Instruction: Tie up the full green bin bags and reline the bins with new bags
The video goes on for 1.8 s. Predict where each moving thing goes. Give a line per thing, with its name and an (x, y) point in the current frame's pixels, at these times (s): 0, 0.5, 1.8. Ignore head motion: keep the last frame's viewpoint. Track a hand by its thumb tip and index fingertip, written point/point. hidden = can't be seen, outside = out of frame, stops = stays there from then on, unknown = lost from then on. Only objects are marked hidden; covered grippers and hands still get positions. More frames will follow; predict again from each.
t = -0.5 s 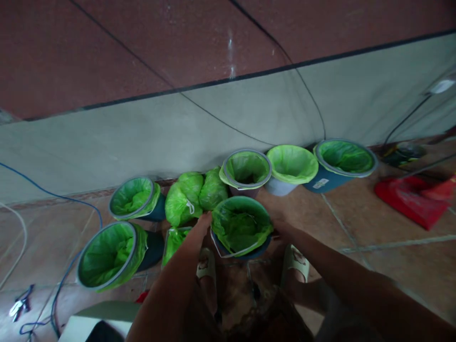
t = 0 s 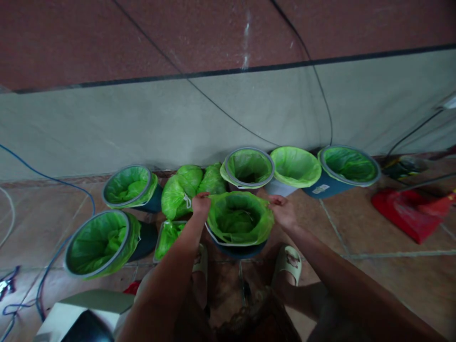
left hand: (208, 202)/(208, 196) (221, 207)/(222, 208) (219, 211)/(218, 213)
right hand: (269, 205)/(269, 199) (256, 206)/(255, 209) (260, 218)/(260, 215)

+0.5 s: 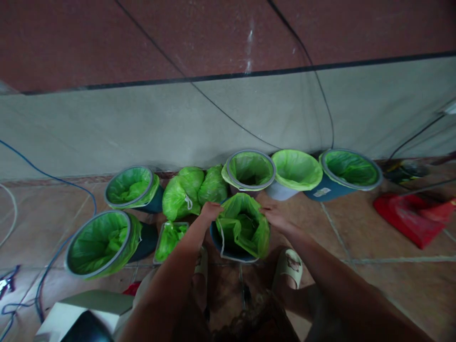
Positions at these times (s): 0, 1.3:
right hand: (257, 208)/(256, 212) (262, 220)/(261, 218)

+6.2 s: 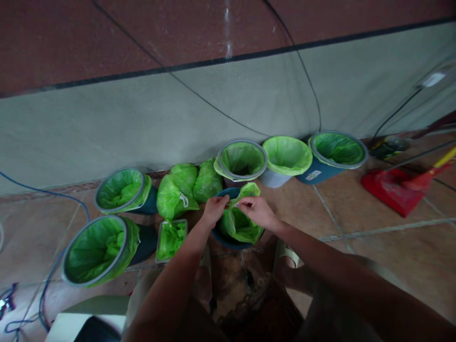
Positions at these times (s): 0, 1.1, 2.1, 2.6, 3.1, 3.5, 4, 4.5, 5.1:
left hand: (228, 198)/(230, 205) (248, 210)/(248, 216) (239, 205)/(243, 207) (236, 200)/(239, 200) (222, 201)/(222, 203) (233, 191)/(233, 197) (246, 205)/(248, 205) (239, 201)/(242, 202) (240, 204)/(238, 202)
right hand: (237, 206)/(236, 210) (239, 193)/(234, 189) (247, 204)/(241, 201) (238, 204)/(234, 204) unknown

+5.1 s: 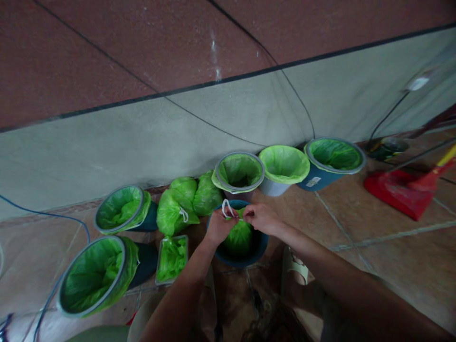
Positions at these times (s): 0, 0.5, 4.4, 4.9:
full green drawstring bag: (239, 237) (242, 237) (177, 195) (177, 195)
left hand: (239, 219)/(237, 218) (237, 216)/(237, 208) (151, 236)/(158, 231) (183, 272)/(183, 263)
right hand: (246, 218)/(242, 219) (239, 215)/(237, 221) (191, 256)/(192, 256) (169, 256)/(168, 249)

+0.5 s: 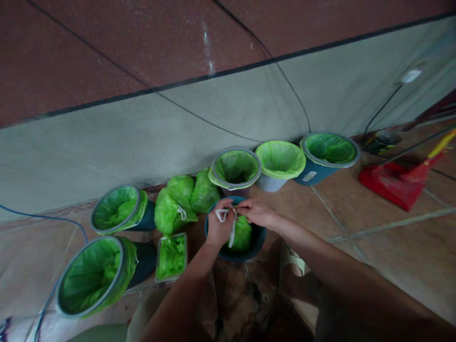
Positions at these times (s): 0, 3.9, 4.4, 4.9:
full green drawstring bag: (239, 233) (174, 193) stops
empty green bin bag: hidden hidden (166, 261) (107, 242)
left hand: (233, 212)/(234, 204) (148, 235)/(154, 230) (182, 269)/(182, 260) (195, 272)/(192, 267)
right hand: (235, 211)/(234, 217) (189, 254)/(190, 254) (168, 254)/(167, 247) (115, 212)/(113, 210)

